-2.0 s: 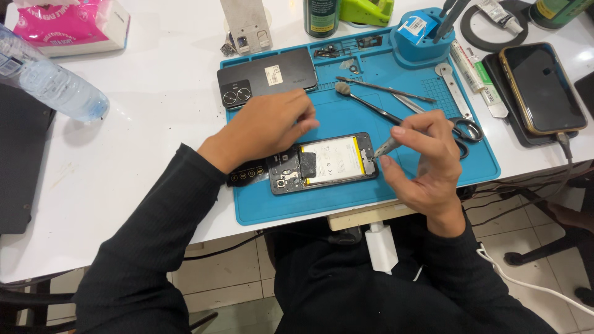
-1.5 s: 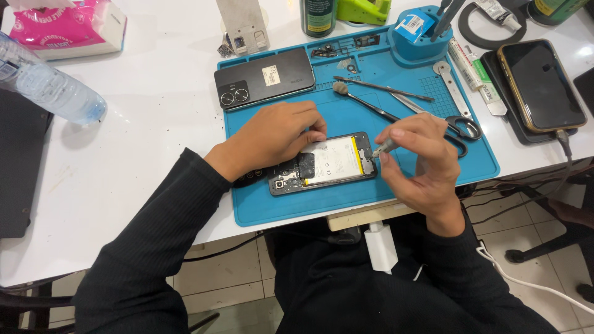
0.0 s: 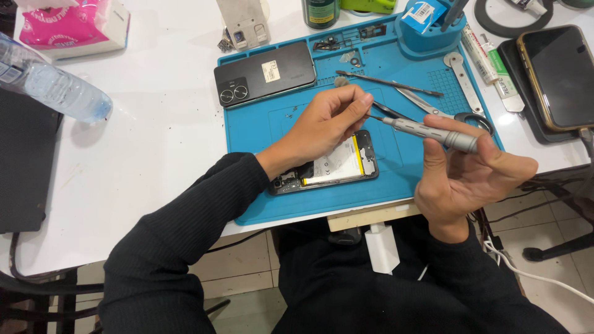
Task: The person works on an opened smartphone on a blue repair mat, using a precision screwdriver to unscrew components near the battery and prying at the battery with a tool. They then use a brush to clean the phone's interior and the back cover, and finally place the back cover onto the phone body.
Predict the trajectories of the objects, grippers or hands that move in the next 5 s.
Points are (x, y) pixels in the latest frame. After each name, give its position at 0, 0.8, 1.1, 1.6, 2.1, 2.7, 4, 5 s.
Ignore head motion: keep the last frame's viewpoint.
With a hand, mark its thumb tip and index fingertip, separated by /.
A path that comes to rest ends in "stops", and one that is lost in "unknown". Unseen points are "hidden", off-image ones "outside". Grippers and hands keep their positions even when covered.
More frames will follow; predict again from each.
silver precision screwdriver: (427, 133) (431, 130) (434, 131) (434, 130) (443, 132) (429, 145) (401, 151) (394, 163)
left hand: (367, 100)/(361, 122) (372, 104)/(366, 122) (373, 104)/(366, 123) (374, 106)/(366, 124) (379, 119)/(372, 131) (380, 138)/(376, 168) (382, 143)/(372, 170) (379, 136)/(368, 171)
right hand: (432, 136)/(483, 144) (439, 130)/(485, 142) (438, 132)/(486, 142) (439, 131)/(487, 142) (448, 131)/(499, 137) (425, 146)/(471, 125) (394, 153)/(418, 132) (378, 170)/(401, 156)

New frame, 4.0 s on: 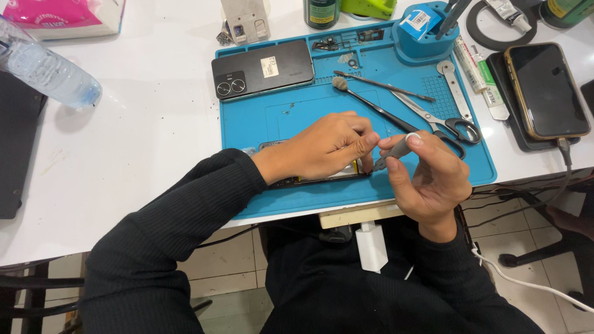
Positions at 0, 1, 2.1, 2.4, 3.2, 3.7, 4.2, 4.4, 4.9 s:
silver precision screwdriver: (395, 152) (388, 164) (378, 165) (383, 162) (382, 165) (403, 148) (392, 142) (391, 141) (383, 145)
left hand: (377, 144)/(365, 171) (375, 137)/(362, 172) (307, 78)/(304, 94) (273, 112)/(270, 106) (285, 117)/(280, 112) (284, 115)/(275, 110) (280, 115)/(275, 111) (280, 113)/(274, 109) (286, 94)/(278, 99)
right hand: (388, 154)/(413, 134) (372, 171)/(396, 157) (363, 172)/(381, 152) (376, 167)/(391, 145) (380, 169)/(389, 148) (394, 151)/(427, 131) (387, 148)/(413, 128) (386, 147)/(411, 125) (376, 152)/(396, 131)

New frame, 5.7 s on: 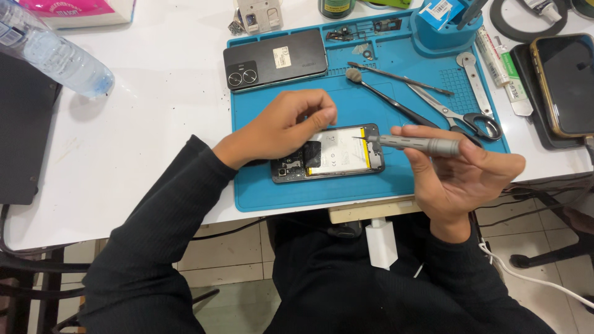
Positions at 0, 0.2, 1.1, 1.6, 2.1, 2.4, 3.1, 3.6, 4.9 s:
silver precision screwdriver: (411, 144) (412, 146) (409, 147) (409, 145) (419, 146) (419, 147) (417, 153) (413, 154) (398, 161)
left hand: (334, 116)/(331, 126) (343, 131)/(338, 140) (346, 134)/(341, 142) (347, 137)/(344, 141) (355, 168)/(352, 156) (353, 169)/(349, 157) (350, 167)/(348, 157) (353, 170)/(351, 159) (315, 102)/(320, 86)
right hand: (411, 146)/(469, 143) (414, 147)/(473, 144) (409, 146)/(467, 145) (410, 145)/(465, 143) (415, 147)/(470, 131) (414, 148)/(470, 137) (414, 151)/(469, 142) (412, 153)/(466, 144) (380, 180)/(410, 153)

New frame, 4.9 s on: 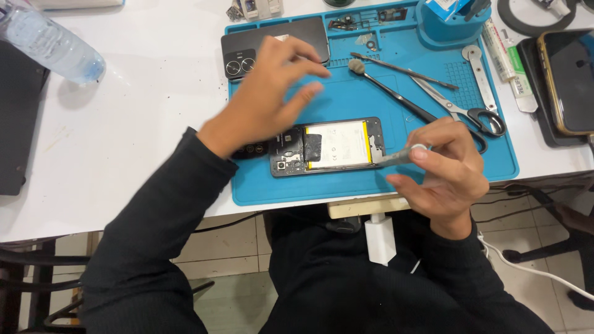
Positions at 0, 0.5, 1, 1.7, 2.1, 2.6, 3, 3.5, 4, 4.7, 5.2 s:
silver precision screwdriver: (401, 156) (400, 152) (397, 152) (393, 153) (404, 149) (409, 141) (415, 138) (416, 137) (417, 138) (413, 140) (410, 140)
left hand: (316, 93)/(322, 77) (292, 86)/(288, 78) (298, 97)/(294, 91) (333, 96)/(325, 97) (348, 118)/(347, 116) (357, 126)/(348, 131) (352, 122)/(347, 128) (353, 123)/(348, 127) (352, 126)/(345, 131) (350, 123)/(343, 134) (348, 121)/(343, 132)
right hand: (381, 176)/(414, 149) (391, 161)/(414, 140) (392, 162)/(412, 135) (378, 158)/(402, 132) (391, 156)/(422, 130) (415, 142)/(471, 144) (419, 141)/(479, 147) (422, 140)/(479, 149) (423, 140)/(480, 147) (420, 142)/(476, 148) (415, 142)/(472, 147)

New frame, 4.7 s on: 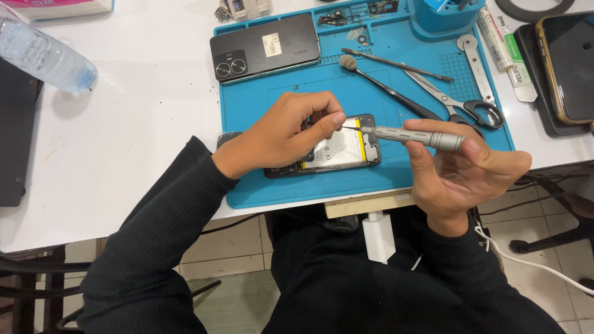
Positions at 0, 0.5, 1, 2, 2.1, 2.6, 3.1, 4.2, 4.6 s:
silver precision screwdriver: (408, 135) (405, 136) (397, 146) (324, 156) (323, 156) (308, 167) (312, 165) stops
left hand: (343, 121)/(337, 131) (341, 118)/(338, 130) (334, 139)/(328, 143) (292, 191)/(299, 162) (293, 191)/(300, 162) (283, 192)/(294, 160) (277, 123)/(273, 110) (296, 78)/(293, 85) (307, 91)/(304, 103)
right hand: (416, 137)/(473, 141) (410, 138)/(468, 141) (396, 146)/(457, 134) (320, 169)/(343, 142) (320, 169)/(341, 144) (316, 181)/(319, 164) (314, 178)/(316, 152) (319, 181)/(327, 156) (316, 180)/(323, 156)

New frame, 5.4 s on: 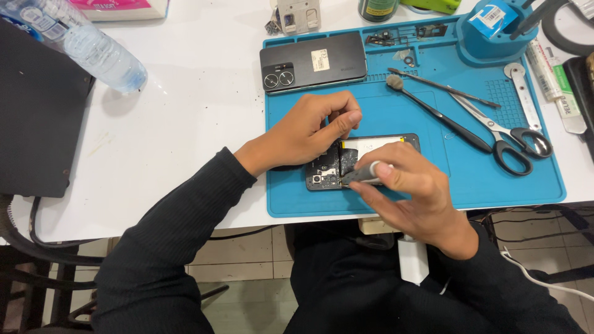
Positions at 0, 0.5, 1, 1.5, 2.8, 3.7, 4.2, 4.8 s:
silver precision screwdriver: (362, 173) (403, 148) (401, 145) (398, 144) (399, 140) (400, 142) (374, 154) (366, 159)
left hand: (361, 119)/(352, 129) (354, 117)/(350, 134) (355, 116)/(350, 133) (355, 116)/(350, 132) (353, 114)/(347, 131) (344, 122)/(338, 143) (350, 140)/(333, 160) (349, 124)/(341, 153)
right hand: (353, 187)/(377, 164) (395, 158)/(446, 152) (397, 154)/(429, 133) (394, 151)/(431, 137) (396, 146)/(431, 137) (398, 150)/(448, 134) (374, 168)/(399, 143) (362, 172)/(380, 153)

